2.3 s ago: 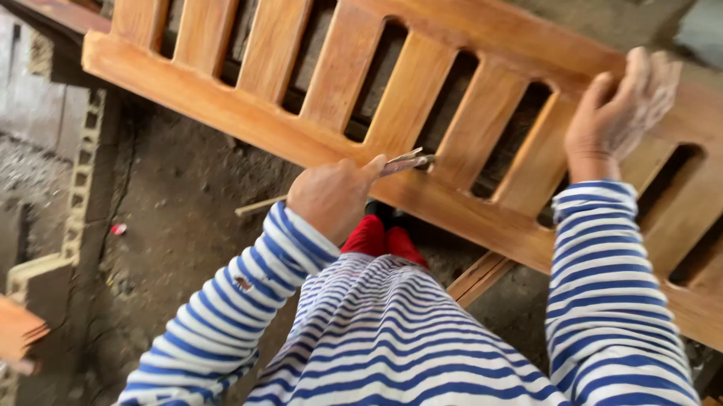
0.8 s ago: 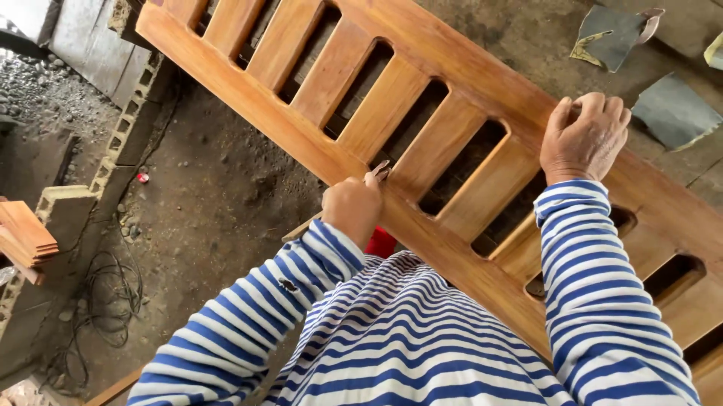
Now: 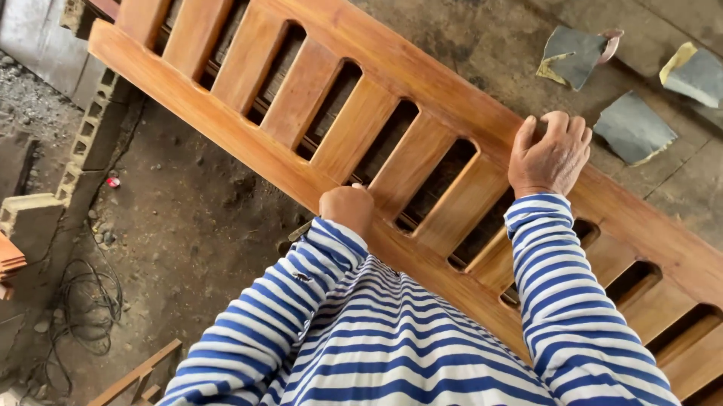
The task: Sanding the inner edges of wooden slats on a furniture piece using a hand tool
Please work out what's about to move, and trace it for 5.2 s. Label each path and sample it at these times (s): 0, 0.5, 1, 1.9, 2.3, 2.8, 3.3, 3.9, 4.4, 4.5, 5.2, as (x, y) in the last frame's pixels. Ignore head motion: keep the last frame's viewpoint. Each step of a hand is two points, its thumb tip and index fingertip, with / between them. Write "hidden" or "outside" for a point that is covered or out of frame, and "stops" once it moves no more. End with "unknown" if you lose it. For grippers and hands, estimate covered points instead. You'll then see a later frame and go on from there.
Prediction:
flat stick wrapped in sandpaper: (345, 197) (340, 200) (342, 199) (343, 203) (335, 202) (345, 203) (343, 207) (331, 209) stops
left hand: (349, 201)/(351, 199) (352, 199)/(353, 204) (352, 201)/(351, 204) (348, 198)/(345, 218) (355, 199)/(359, 209) (352, 206)/(354, 205) (341, 205)/(356, 190) (353, 209)/(336, 206) (345, 208)/(340, 213) (352, 204)/(339, 214) (359, 201)/(356, 211)

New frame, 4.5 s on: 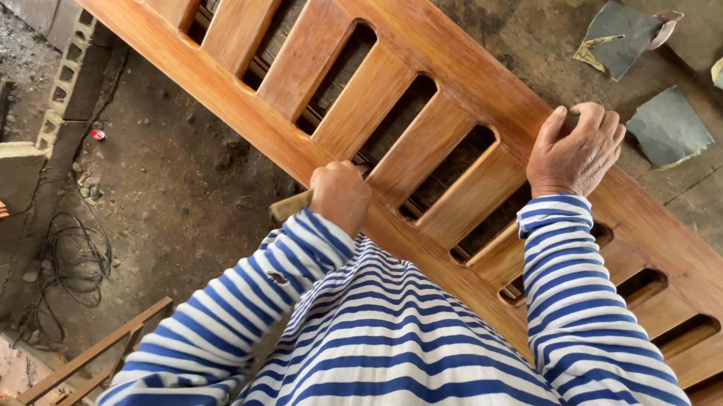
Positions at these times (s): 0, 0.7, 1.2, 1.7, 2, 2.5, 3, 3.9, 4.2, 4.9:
left hand: (354, 187)/(340, 196) (362, 183)/(358, 193) (362, 179)/(350, 192) (356, 181)/(346, 192) (359, 181)/(354, 186) (362, 180)/(358, 184) (364, 180)/(359, 186) (342, 197)/(339, 198) (360, 185)/(356, 192) (370, 170)/(361, 184)

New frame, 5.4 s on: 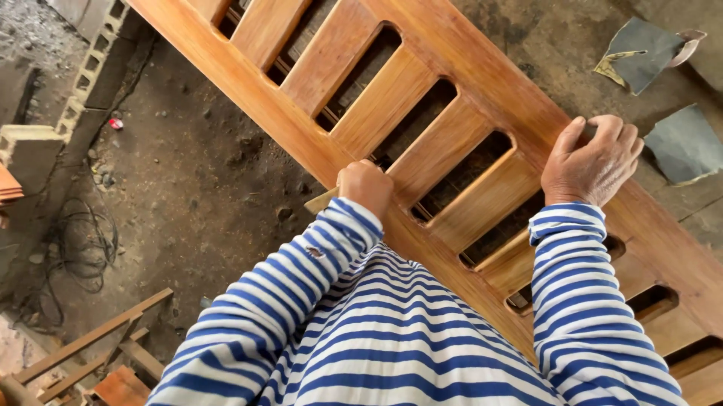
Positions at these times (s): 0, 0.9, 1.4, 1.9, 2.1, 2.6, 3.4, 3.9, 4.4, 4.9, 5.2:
flat stick wrapped in sandpaper: (348, 187) (345, 191) (355, 187) (352, 187) (352, 188) (360, 186) (242, 177) (258, 166) (265, 146) (272, 131) (288, 140)
left hand: (374, 184)/(373, 189) (354, 197)/(349, 196) (365, 187)/(368, 175) (374, 186)/(377, 193) (355, 189)/(350, 185) (358, 194)/(366, 173) (241, 213)/(221, 168) (260, 194)/(251, 157) (250, 165)/(265, 141) (254, 138)/(275, 127) (275, 145)/(292, 132)
right hand: (583, 121)/(592, 128) (579, 123)/(591, 127) (582, 123)/(591, 128) (582, 122)/(594, 126) (581, 121)/(593, 127) (583, 122)/(590, 128) (582, 127)/(597, 125) (386, 201)/(387, 178) (386, 198)/(390, 182) (372, 190)/(395, 182) (373, 201)/(386, 182)

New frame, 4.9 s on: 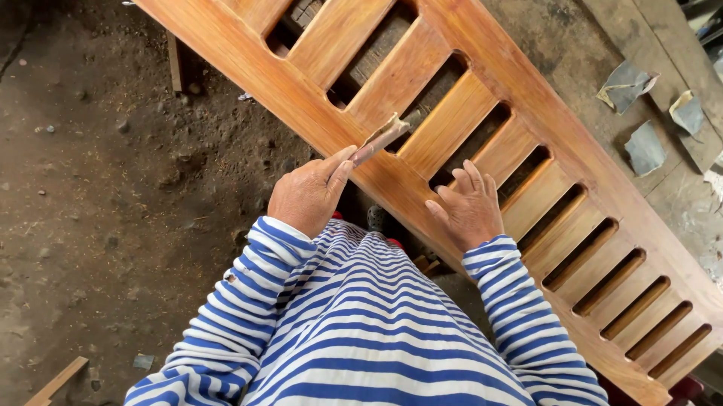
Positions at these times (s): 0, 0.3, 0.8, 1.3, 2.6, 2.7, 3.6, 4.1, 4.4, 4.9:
flat stick wrapped in sandpaper: (359, 157) (367, 164) (383, 128) (401, 116) (426, 192) (421, 197) (444, 203) (437, 188) (457, 209) (448, 202)
left hand: (347, 166)/(352, 152) (359, 170)/(363, 155) (370, 136)/(377, 120) (392, 122)/(400, 107) (413, 215)/(417, 186) (412, 218)/(412, 189) (430, 226)/(444, 179) (443, 201)/(441, 169) (441, 237)/(458, 187) (436, 227)/(449, 181)
right hand: (426, 203)/(441, 194) (434, 214)/(440, 195) (403, 237)/(416, 214) (405, 221)/(429, 189) (590, 176)/(615, 159) stops

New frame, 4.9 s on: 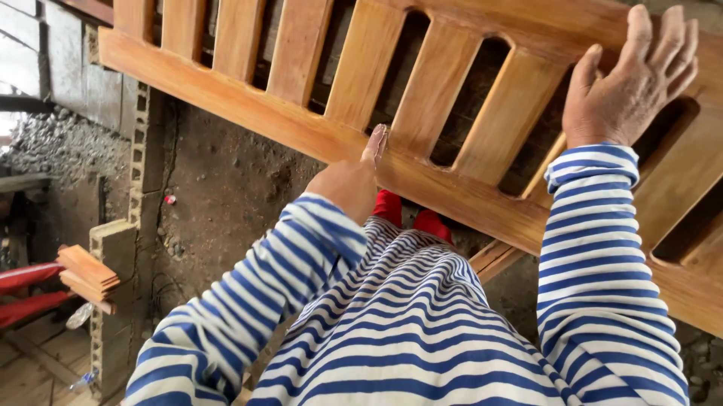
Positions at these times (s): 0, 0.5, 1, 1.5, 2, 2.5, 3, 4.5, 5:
flat stick wrapped in sandpaper: (374, 151) (377, 137) (381, 130) (378, 134) (379, 139) (375, 146) (375, 146) (377, 162) (372, 168)
left hand: (358, 180)/(377, 128) (371, 157)/(383, 125) (371, 156)/(386, 126) (371, 149)/(379, 128) (371, 156)/(382, 132) (346, 163)/(385, 131) (354, 165)/(385, 129) (376, 168)/(379, 186) (369, 178)/(384, 181)

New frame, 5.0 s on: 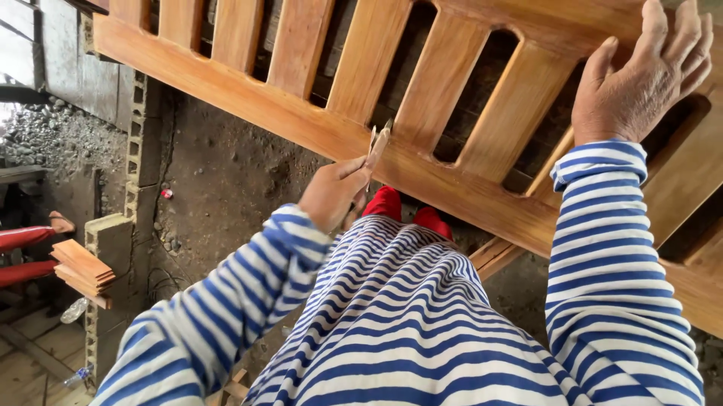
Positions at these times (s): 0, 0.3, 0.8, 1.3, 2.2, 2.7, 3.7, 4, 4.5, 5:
flat stick wrapped in sandpaper: (369, 164) (345, 156) (380, 131) (381, 135) (382, 133) (380, 134) (344, 170) (264, 147) (287, 155) (286, 126)
left hand: (366, 174)/(382, 177) (346, 159)/(357, 170) (378, 138)/(369, 143) (378, 141)/(371, 154) (382, 138)/(374, 149) (377, 142)/(366, 154) (346, 169)/(367, 165) (261, 128)/(280, 98) (281, 134)/(291, 116) (286, 133)/(283, 108)
right hand: (612, 43)/(649, 3) (611, 45)/(646, 2) (609, 45)/(654, 14) (612, 48)/(651, 15) (613, 50)/(647, 21) (613, 50)/(635, 47) (613, 46)/(646, 8) (588, 60)/(599, 41) (380, 157)/(385, 137) (387, 173)/(389, 142)

